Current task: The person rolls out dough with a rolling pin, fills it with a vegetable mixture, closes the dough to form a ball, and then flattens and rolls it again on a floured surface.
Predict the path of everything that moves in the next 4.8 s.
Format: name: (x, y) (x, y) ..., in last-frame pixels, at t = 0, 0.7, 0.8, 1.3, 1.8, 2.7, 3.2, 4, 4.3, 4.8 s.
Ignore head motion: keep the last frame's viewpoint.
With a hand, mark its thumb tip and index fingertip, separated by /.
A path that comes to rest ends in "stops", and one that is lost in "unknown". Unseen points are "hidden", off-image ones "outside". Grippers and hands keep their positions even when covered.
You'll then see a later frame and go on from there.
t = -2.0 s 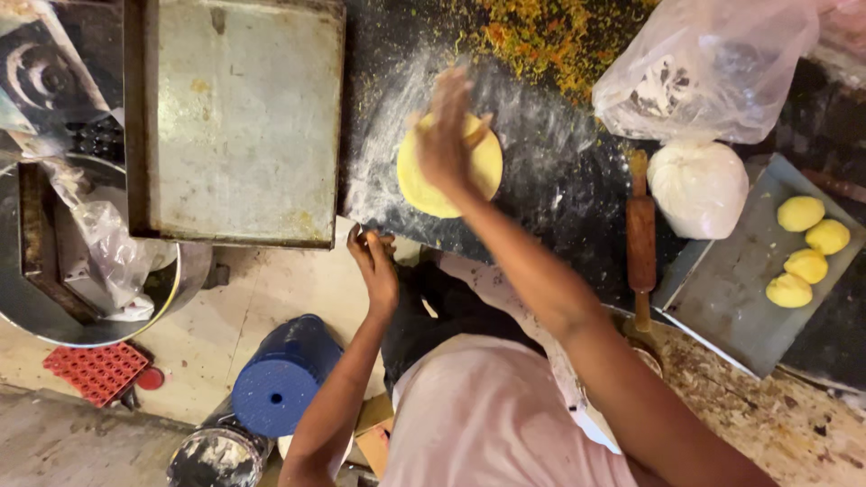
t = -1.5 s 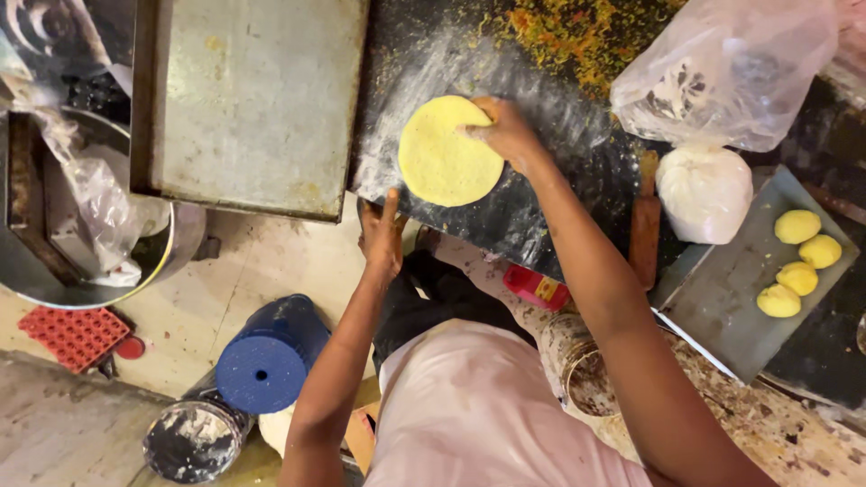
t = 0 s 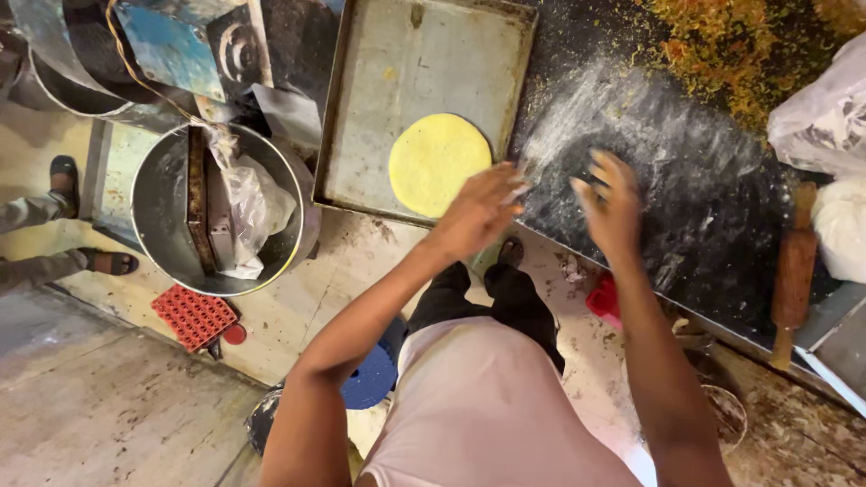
yellow dough piece: outside outside outside outside outside (616, 207) (669, 246) (633, 326) (630, 209) (627, 211)
wooden rolling pin: (793, 276) (793, 276) (793, 276) (793, 276) (793, 276) (793, 276) (793, 276) (662, 223) (530, 163) (562, 162)
left hand: (519, 212)/(523, 185) (584, 208)/(569, 168) (582, 209)/(575, 176) (605, 230)/(595, 191) (528, 260)/(529, 218) (558, 230)/(559, 199) (795, 276)/(821, 253) (672, 258)/(693, 235) (558, 199)/(538, 173) (580, 193)/(578, 159)
right hand: (575, 181)/(594, 154) (686, 208)/(709, 185) (724, 211)/(750, 188) outside outside (626, 233)/(645, 205) (690, 265)/(713, 244) (652, 329)/(662, 305) (636, 239)/(660, 206) (596, 225)/(624, 193)

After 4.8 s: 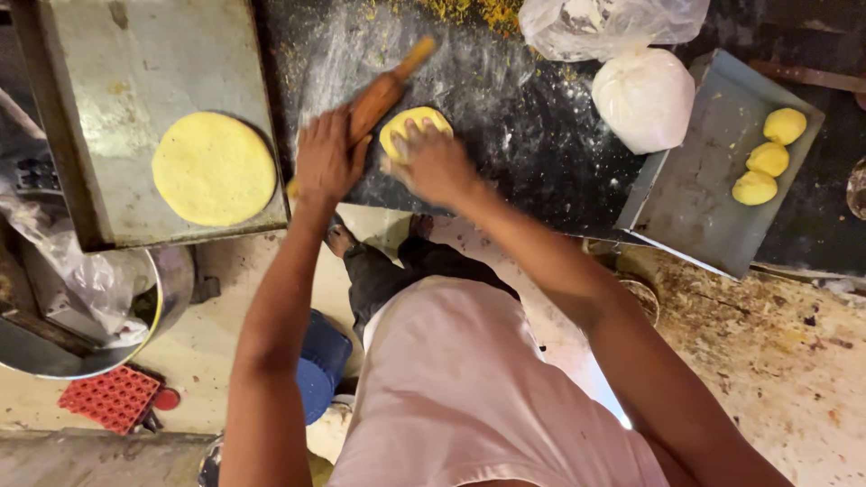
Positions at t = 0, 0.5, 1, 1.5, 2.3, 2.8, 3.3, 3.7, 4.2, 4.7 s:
yellow dough piece: (415, 135) (418, 107) (418, 107) (418, 107) (418, 107) (418, 107) (430, 128) (437, 53) (418, 107) (413, 86)
wooden rolling pin: (364, 114) (401, 106) (414, 173) (419, 229) (415, 141) (412, 109) (418, 157) (431, 203) (430, 201) (403, 92)
left hand: (367, 136)/(345, 103) (395, 54)/(360, 28) (394, 198)/(397, 166) (399, 239)/(384, 214) (405, 148)/(394, 117) (415, 107)/(376, 65) (401, 179)/(400, 148) (404, 212)/(405, 184) (409, 222)/(403, 185) (402, 42)/(369, 8)
right hand: (390, 161)/(400, 119) (456, 42)/(454, 29) (456, 117)/(460, 94) outside (469, 100)/(472, 96) (481, 60)/(482, 54) (443, 115)/(457, 111) (433, 93)/(422, 69) (451, 107)/(458, 83) (460, 37)/(459, 32)

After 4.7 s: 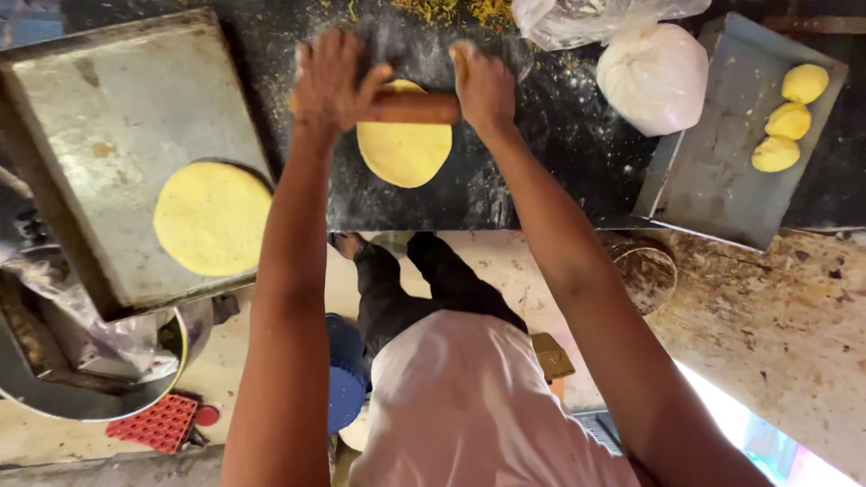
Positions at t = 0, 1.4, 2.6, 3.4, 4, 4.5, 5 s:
yellow dough piece: (405, 134) (405, 134) (416, 168) (410, 108) stops
wooden rolling pin: (399, 106) (446, 217) (471, 335) (401, 55) (385, 162) (397, 18) (493, 195)
left hand: (395, 73)/(354, 38) (411, 195)/(403, 168) (444, 299)/(425, 255) (380, 35)/(346, 11) (392, 187)/(356, 146) outside (428, 150)/(412, 104)
right hand: (456, 54)/(455, 48) (500, 140)/(506, 139) (415, 122)/(416, 102) (474, 18)/(476, 5) (468, 163)/(468, 162) outside (494, 214)/(524, 190)

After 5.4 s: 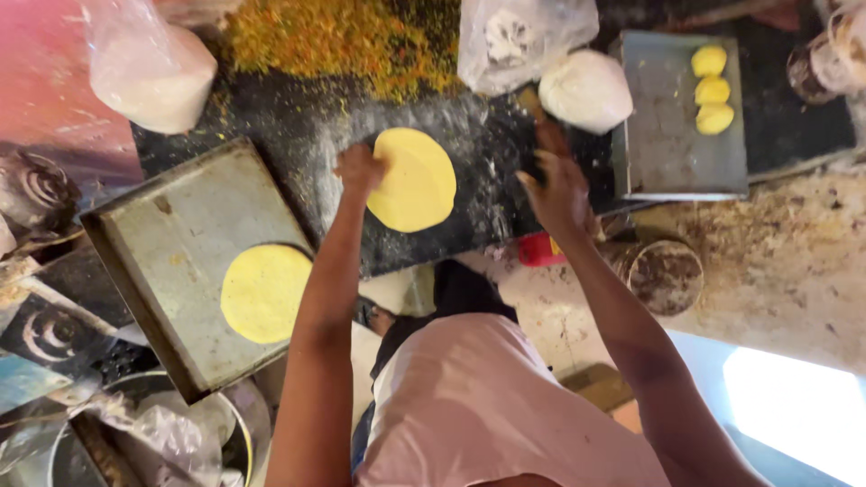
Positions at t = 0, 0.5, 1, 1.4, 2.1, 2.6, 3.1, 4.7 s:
yellow dough piece: (410, 180) (431, 220) (431, 195) (437, 195) (437, 195) (401, 218) (308, 223) (373, 220)
wooden rolling pin: (556, 160) (561, 178) stops
translucent plastic flour bag: (524, 39) (524, 39) (524, 39) outside (559, 23) (510, 67) stops
left hand: (382, 163)/(368, 151) (416, 207)/(408, 193) (455, 216)/(442, 205) (515, 4)/(504, 4) (500, 36)/(468, 3) (421, 242)/(413, 233) (299, 153)/(297, 158) (384, 264)/(376, 235)
right hand: (521, 176)/(541, 159) (444, 208)/(444, 195) (539, 20)/(534, 23) (548, 1)/(534, 11) (551, 23)/(540, 30) (583, 79)/(572, 76) (473, 200)/(463, 188) (408, 239)/(388, 206)

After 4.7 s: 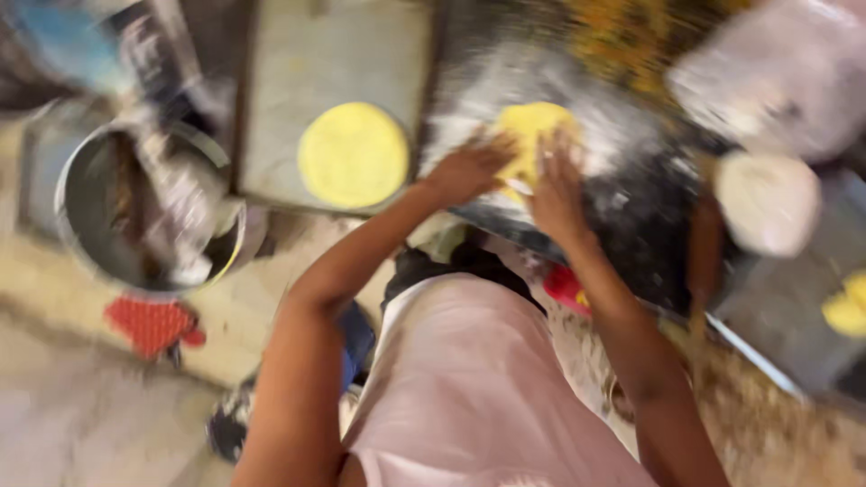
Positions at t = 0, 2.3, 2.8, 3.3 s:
yellow dough piece: (533, 146) (548, 182) stops

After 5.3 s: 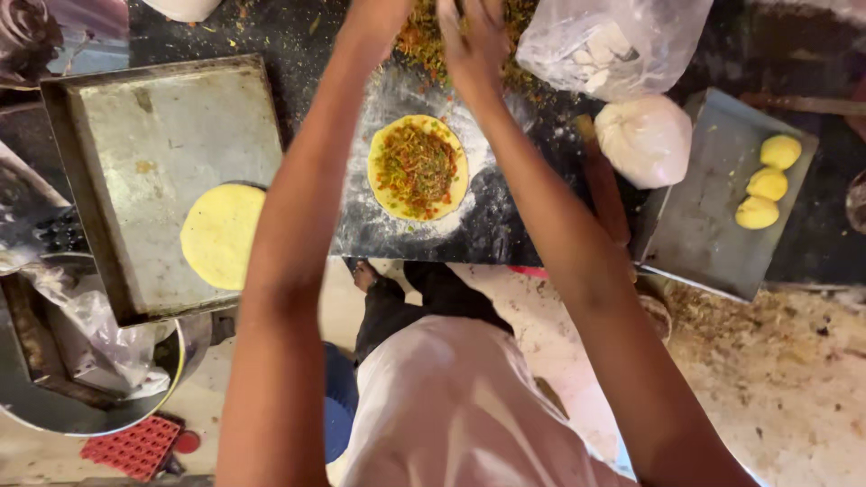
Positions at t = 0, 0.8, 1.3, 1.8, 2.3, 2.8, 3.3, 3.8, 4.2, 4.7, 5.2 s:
yellow dough piece: (418, 168) (420, 170) (419, 166) (416, 170) (405, 170) (397, 171) (390, 165) (396, 163) (399, 172) stops
handful of vegetable filling: (417, 166) (420, 173) (416, 170) (414, 176) (405, 176) (395, 164) (381, 157) (390, 153) (386, 187) stops
left hand: (406, 12)/(414, 11) (382, 158)/(380, 151) (377, 161)/(373, 154) (376, 170)/(377, 153) (369, 167)/(370, 157) (391, 175)/(395, 160) (388, 170)/(389, 155) (384, 167)/(384, 158) (387, 165)/(388, 153) (384, 162)/(387, 137) (385, 164)/(391, 156)
right hand: (445, 20)/outside (458, 183)/(460, 171) (462, 173)/(463, 164) (460, 175)/(460, 164) (444, 178)/(446, 170) (403, 171)/(402, 159) (396, 160)/(383, 128) (392, 124)/(372, 128) (429, 148)/(398, 148) (425, 159)/(401, 151) (424, 159)/(416, 145)

